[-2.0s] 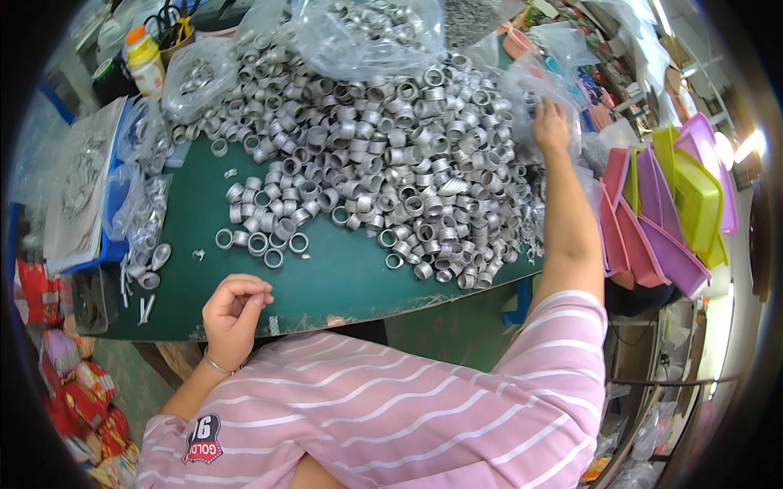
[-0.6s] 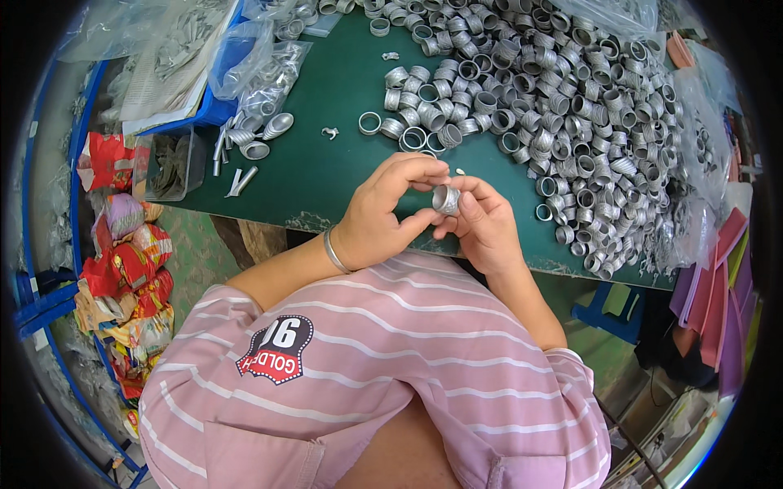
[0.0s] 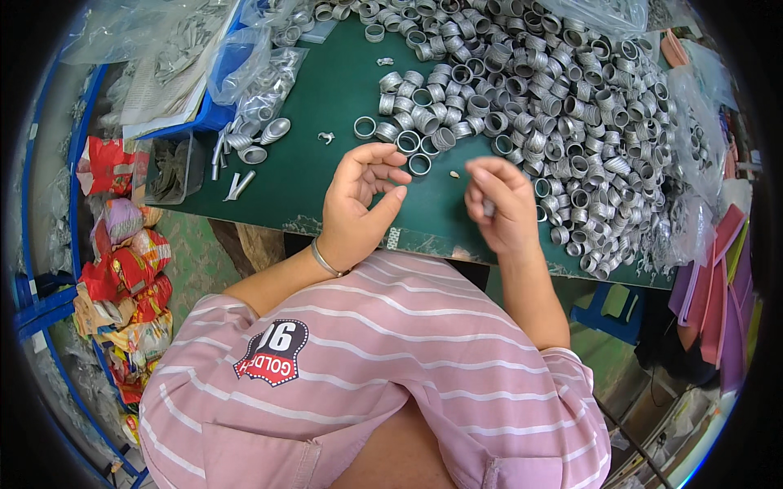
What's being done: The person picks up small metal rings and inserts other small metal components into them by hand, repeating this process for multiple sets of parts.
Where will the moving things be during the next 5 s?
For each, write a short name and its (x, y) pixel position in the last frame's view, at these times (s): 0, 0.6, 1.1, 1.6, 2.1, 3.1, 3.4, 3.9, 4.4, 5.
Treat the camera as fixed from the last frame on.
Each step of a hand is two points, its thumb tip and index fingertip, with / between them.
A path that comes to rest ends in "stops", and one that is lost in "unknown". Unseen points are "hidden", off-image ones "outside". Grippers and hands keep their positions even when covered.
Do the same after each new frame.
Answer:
threaded metal ring: (488, 207) (474, 202) (459, 222) (455, 226) (456, 221) (459, 219) (457, 221) (455, 226) hidden hidden
threaded metal ring: (502, 144) (433, 184) (436, 192) (436, 197) (464, 203) (457, 202) (465, 195) hidden hidden hidden
threaded metal ring: (431, 145) (431, 145) (431, 145) (431, 145) (431, 145) (432, 191) (437, 189) (440, 198) (478, 149) hidden
left hand: (402, 194)/(394, 148) (423, 198)/(414, 153) (428, 213)/(417, 155) (429, 216)/(418, 157) (412, 199)/(405, 154) (425, 210)/(413, 153) (426, 208)/(413, 148) (427, 212)/(423, 161) (400, 190)/(393, 156) (410, 188)/(403, 153)
right hand: (484, 183)/(471, 169) (449, 191)/(450, 177) (455, 182)/(436, 183) (462, 186)/(429, 190) (477, 185)/(450, 173) (446, 188)/(438, 177) (437, 208)/(446, 170) (467, 183)/(441, 178) (452, 147)/(449, 144) (451, 151)/(446, 139)

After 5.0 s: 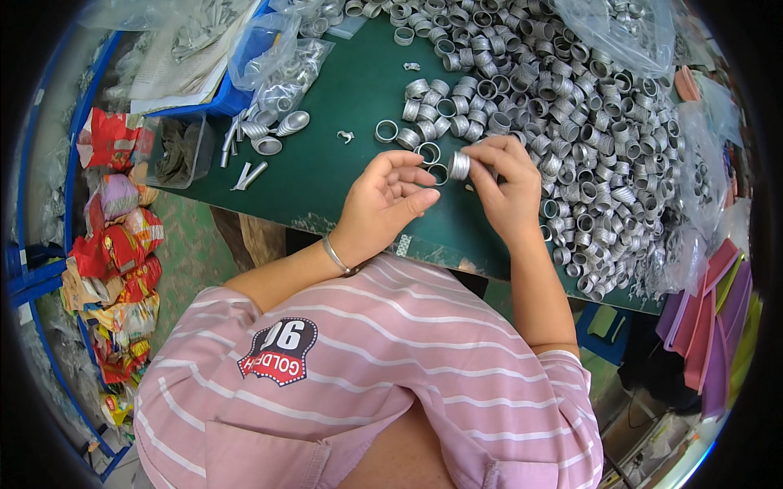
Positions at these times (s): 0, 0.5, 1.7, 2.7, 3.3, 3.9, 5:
threaded metal ring: hidden (455, 227) (480, 248) hidden hidden hidden hidden
threaded metal ring: (459, 166) (447, 197) (468, 204) hidden hidden hidden hidden
threaded metal ring: (437, 174) (437, 174) (437, 174) (437, 174) (451, 203) (453, 208) (472, 206)
left hand: (428, 198)/(423, 161) (439, 216)/(434, 157) (426, 214)/(423, 162) (415, 191)/(410, 152) (443, 216)/(437, 170) (443, 229)/(441, 175) (424, 197)/(416, 157)
right hand: (471, 165)/(468, 153) (450, 207)/(445, 189) (496, 193)/(469, 203) (460, 192)/(470, 172) (460, 212)/(480, 185) (457, 225)/(482, 191) (441, 203)/(448, 192)

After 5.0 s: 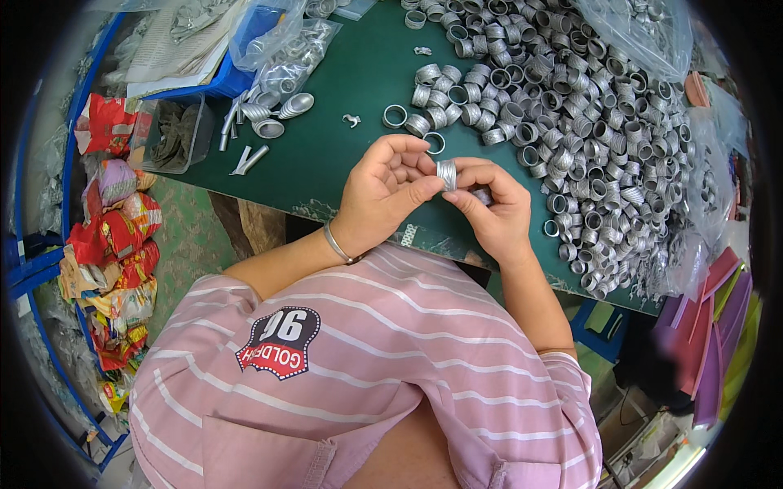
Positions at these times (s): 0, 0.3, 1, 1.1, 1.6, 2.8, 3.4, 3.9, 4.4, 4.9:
threaded metal ring: (481, 197) (475, 203) (471, 215) (470, 217) hidden hidden (471, 185) hidden hidden hidden
threaded metal ring: (447, 175) (451, 185) (466, 196) (474, 195) hidden hidden hidden hidden hidden hidden
threaded metal ring: (433, 143) (433, 143) (433, 143) (433, 143) (435, 148) (218, 195) hidden hidden hidden hidden
threaded metal ring: (417, 125) (417, 125) (417, 125) (417, 125) (417, 125) (420, 127) (437, 178) (367, 213) hidden hidden
threaded metal ring: hidden hidden hidden hidden (433, 115) (433, 115) (433, 115) (433, 115) (434, 124) (442, 171)
left hand: (433, 186)/(425, 143) (439, 206)/(428, 141) (441, 201)/(432, 141) (429, 184)/(417, 132) (406, 168)/(397, 130) (208, 188)/(215, 180) (264, 221)/(264, 214) (371, 213)/(382, 197) (245, 222)/(250, 217) (324, 227)/(321, 233)
right hand: (449, 193)/(457, 182) (468, 179)/(468, 168) (463, 194)/(464, 173) (474, 195)/(470, 169) (443, 165)/(443, 154) (425, 136)/(432, 120) (436, 197)/(450, 181) (406, 208)/(421, 192) (438, 123)/(451, 121) (448, 166)/(440, 169)

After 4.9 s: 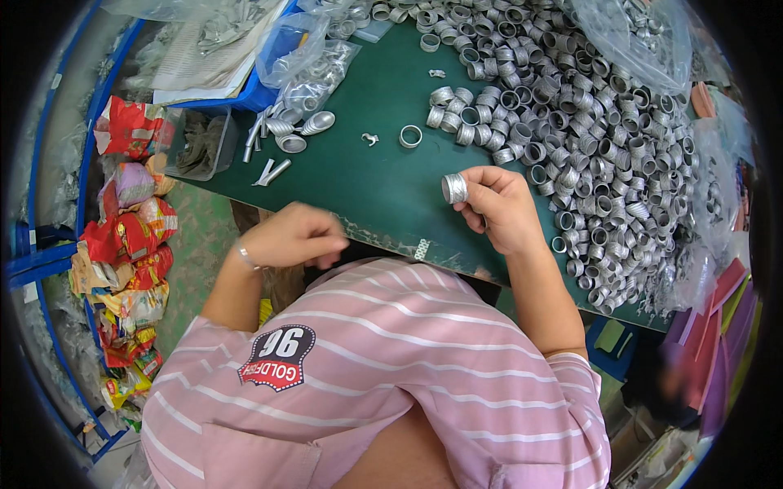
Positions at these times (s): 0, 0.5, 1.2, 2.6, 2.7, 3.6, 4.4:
threaded metal ring: (454, 188) (435, 200) hidden hidden hidden hidden hidden
threaded metal ring: (410, 136) (410, 136) (408, 160) hidden hidden hidden hidden
left hand: (341, 240)/(338, 245) (429, 213)/(434, 177) (277, 240)/(277, 229) (273, 223)/(281, 229) (296, 235)/(289, 240) (478, 159)/(469, 161) (448, 187)/(441, 219)
right hand: (460, 183)/(452, 186) (456, 198)/(451, 208) (421, 174)/(419, 165) (496, 172)/(500, 163) (496, 185)/(500, 179) (484, 197)/(492, 177) (443, 236)/(442, 231)

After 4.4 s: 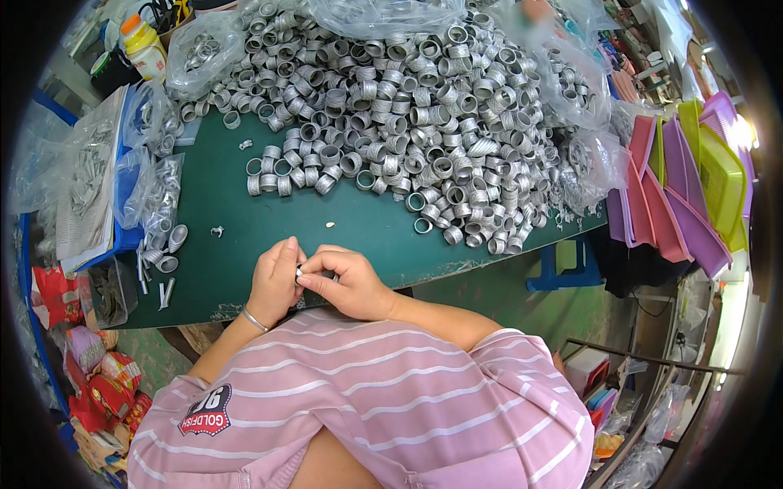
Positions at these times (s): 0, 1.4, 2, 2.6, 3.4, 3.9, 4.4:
threaded metal ring: (298, 274) (324, 325) hidden hidden hidden hidden hidden
threaded metal ring: hidden (270, 180) (270, 180) (283, 212) (357, 253) (365, 285) (366, 294)
threaded metal ring: hidden hidden hidden hidden (306, 250) (324, 262) (336, 279)
left hand: (290, 239)/(301, 267) (340, 338)/(313, 316) (243, 179)/(231, 160) (280, 227)/(265, 205) (307, 267)/(287, 231) (297, 267)/(270, 223) (269, 187)/(266, 173)
right hand: (304, 281)/(303, 277) (331, 320)/(335, 327) (366, 235)/(362, 232) (333, 240)/(330, 232) (317, 261)/(314, 233) (340, 260)/(314, 246) (344, 265)/(321, 254)

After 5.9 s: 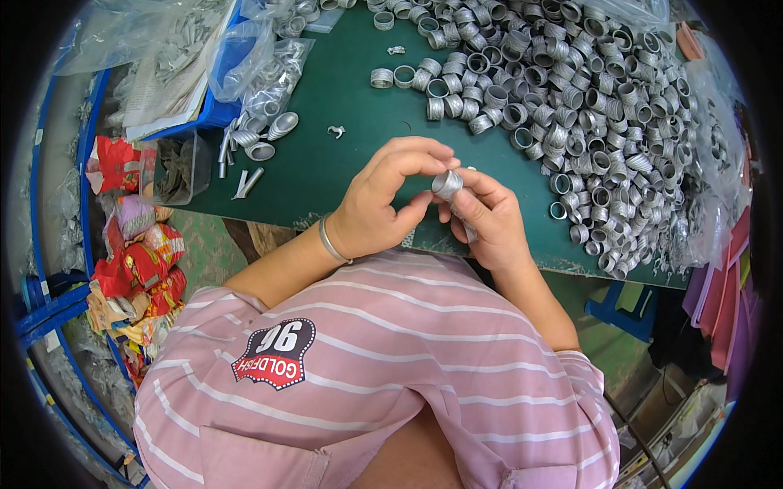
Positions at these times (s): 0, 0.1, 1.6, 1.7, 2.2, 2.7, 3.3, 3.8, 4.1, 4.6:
threaded metal ring: (436, 109) (436, 109) (436, 109) (436, 109) (463, 151) (471, 161) (502, 190) (482, 188) stops
threaded metal ring: hidden hidden hidden hidden (423, 79) (423, 79) (423, 79) (451, 123) (465, 166) (459, 175)
left hand: (421, 191)/(436, 161) (412, 180)/(428, 151) (399, 153)/(396, 132) (410, 133)/(407, 119) (449, 162)/(448, 143) (461, 178)/(448, 118) (418, 81)/(410, 67) (436, 138)/(432, 128) (453, 175)/(444, 153) (436, 145)/(444, 164)
right hand: (457, 191)/(445, 173) (457, 202)/(451, 171) (714, 100)/(718, 93) (712, 97)/(716, 85) (478, 157)/(485, 128) (490, 170)/(511, 131) (519, 169)/(502, 166) (485, 158)/(467, 156) (487, 150)/(457, 156) (475, 157)/(462, 164)

